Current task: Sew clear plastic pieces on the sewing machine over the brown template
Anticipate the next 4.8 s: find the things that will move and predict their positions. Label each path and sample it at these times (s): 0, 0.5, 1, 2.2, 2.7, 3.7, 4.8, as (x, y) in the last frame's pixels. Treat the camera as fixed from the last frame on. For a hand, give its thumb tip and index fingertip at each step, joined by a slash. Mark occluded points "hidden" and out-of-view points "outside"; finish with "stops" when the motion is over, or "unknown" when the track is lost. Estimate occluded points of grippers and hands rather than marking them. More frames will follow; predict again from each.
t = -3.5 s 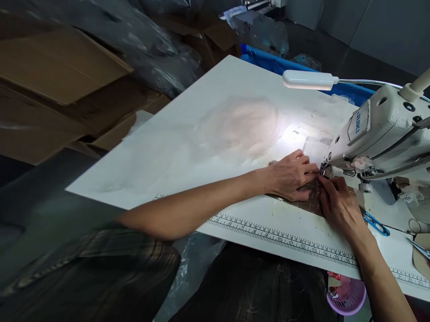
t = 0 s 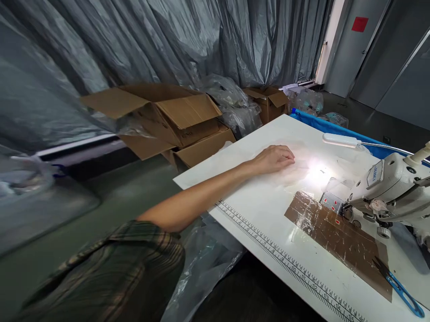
clear plastic piece: (293, 170) (304, 193) (309, 209) (336, 264) (310, 234) (317, 214) (320, 218)
left hand: (293, 162)/(293, 166) (305, 185)/(302, 187) (309, 196)/(310, 192) (345, 245)/(340, 244) (326, 224)/(332, 214) (323, 208)/(326, 199) (323, 199)/(324, 199)

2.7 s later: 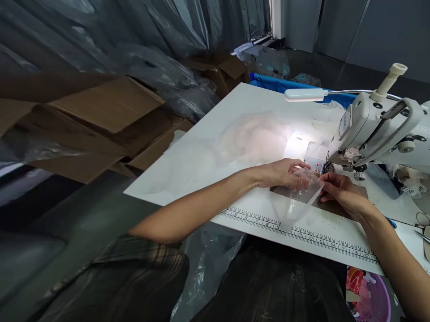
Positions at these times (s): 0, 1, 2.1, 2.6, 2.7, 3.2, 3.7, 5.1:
clear plastic piece: (296, 199) (299, 180) (303, 182) (307, 190) (313, 188) (309, 190) (304, 184) (302, 181)
left hand: (308, 186)/(313, 175) (303, 172)/(306, 164) (301, 164)/(303, 163) (304, 184)/(309, 184) (309, 183)/(313, 187) (315, 183)/(314, 189) (315, 172)/(309, 171) (280, 180)/(279, 185)
right hand: (314, 182)/(317, 185) (312, 187)/(314, 188) (320, 187)/(319, 188) (322, 211)/(320, 216) (332, 203)/(330, 208) (322, 195)/(321, 192) (315, 188)/(320, 198) (322, 183)/(319, 179)

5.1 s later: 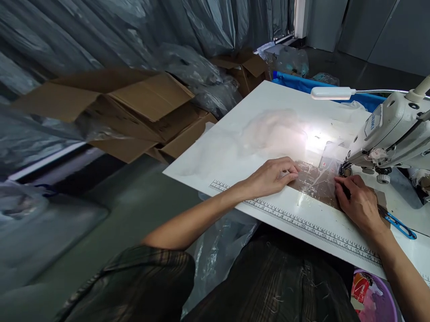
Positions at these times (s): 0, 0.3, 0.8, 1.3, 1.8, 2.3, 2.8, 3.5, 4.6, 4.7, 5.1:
clear plastic piece: (318, 179) (314, 182) (314, 180) (316, 181) (316, 180) (315, 179) (320, 175) (320, 174) (332, 182) (333, 184) (331, 178)
left hand: (298, 175)/(296, 180) (307, 182)/(311, 184) (308, 172)/(308, 176) (313, 180)/(310, 187) (310, 180)/(307, 185) (316, 199)/(314, 177) (318, 182)/(316, 166) (316, 187)/(319, 166) (324, 195)/(325, 190) (325, 191)/(325, 191) (332, 199)/(320, 202)
right hand: (338, 183)/(335, 179) (324, 185)/(316, 174) (320, 182)/(316, 185) (319, 184)/(314, 186) (322, 183)/(317, 186) (321, 182)/(319, 188) (323, 184)/(319, 179) (330, 173)/(329, 182) (351, 189)/(342, 186) (345, 189)/(335, 181) (346, 188)/(335, 178)

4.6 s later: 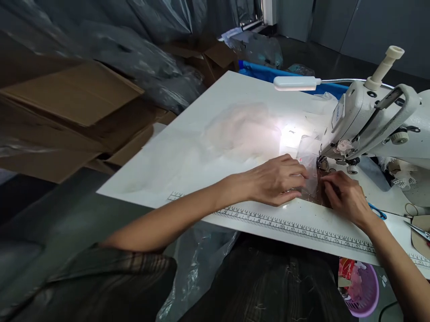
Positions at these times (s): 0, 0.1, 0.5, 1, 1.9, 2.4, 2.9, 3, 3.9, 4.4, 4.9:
left hand: (301, 192)/(302, 187) (303, 187)/(303, 187) (310, 195)/(299, 199) (305, 184)/(304, 190) (303, 190)/(301, 195) (304, 193)/(303, 198) (305, 192)/(302, 194) (305, 192)/(302, 193) (307, 197)/(308, 179) (307, 194)/(305, 177) (306, 193)/(303, 177)
right hand: (328, 182)/(320, 180) (323, 182)/(313, 176) (324, 181)/(313, 173) (326, 181)/(315, 172) (322, 184)/(310, 176) (322, 186)/(310, 178) (329, 182)/(318, 175) (331, 182)/(320, 177) (321, 193)/(308, 188) stops

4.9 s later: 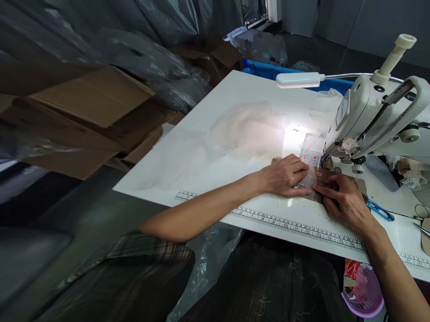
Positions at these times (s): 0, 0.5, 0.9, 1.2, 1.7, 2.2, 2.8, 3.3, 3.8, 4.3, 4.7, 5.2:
clear plastic piece: (310, 174) (310, 172) (312, 168) (315, 162) (314, 159) (314, 158) (314, 158) (314, 157) (313, 153) (314, 150) (313, 149) (314, 146)
left hand: (310, 193)/(307, 176) (311, 184)/(306, 176) (312, 178)/(310, 171) (316, 172)/(314, 166) (317, 172)/(315, 164) (318, 173)/(316, 165) (309, 182)/(310, 185) (313, 180)/(309, 186) (311, 182)/(309, 187) (306, 185)/(309, 183) (308, 184)/(313, 176) (310, 183)/(315, 168)
right hand: (325, 193)/(311, 188) (325, 194)/(310, 188) (324, 193)/(311, 187) (327, 186)/(315, 178) (326, 184)/(315, 176) (327, 184)/(316, 175) (328, 184)/(316, 176) (328, 184)/(316, 175) (328, 184)/(316, 176) (325, 182)/(317, 171) (324, 180)/(318, 170) (328, 178)/(323, 168)

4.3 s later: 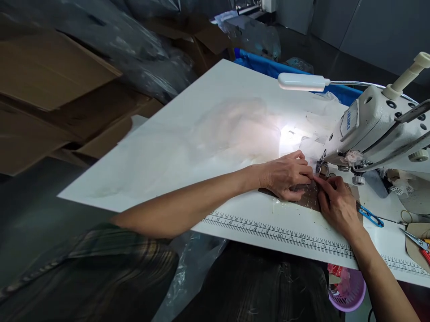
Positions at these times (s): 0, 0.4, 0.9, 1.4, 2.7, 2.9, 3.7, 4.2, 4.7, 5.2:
clear plastic piece: (311, 156) (310, 154) (310, 152) (310, 150) (329, 203) (304, 198) (294, 185) (291, 184) (287, 182) (289, 179)
left hand: (302, 191)/(304, 189) (304, 190)/(308, 182) (305, 189)/(310, 174) (307, 189)/(312, 168) (302, 187)/(311, 182) (300, 186)/(303, 182) (295, 171)/(299, 169) (297, 175)/(308, 166) (286, 139)/(281, 134) (283, 125)/(270, 133)
right hand: (321, 188)/(313, 177) (320, 187)/(314, 175) (324, 185)/(318, 174) (336, 178)/(330, 178) (316, 217)/(308, 211) (308, 241)/(298, 226) (316, 201)/(310, 192) (305, 167)/(294, 158) (304, 159)/(301, 163) (309, 164)/(309, 163)

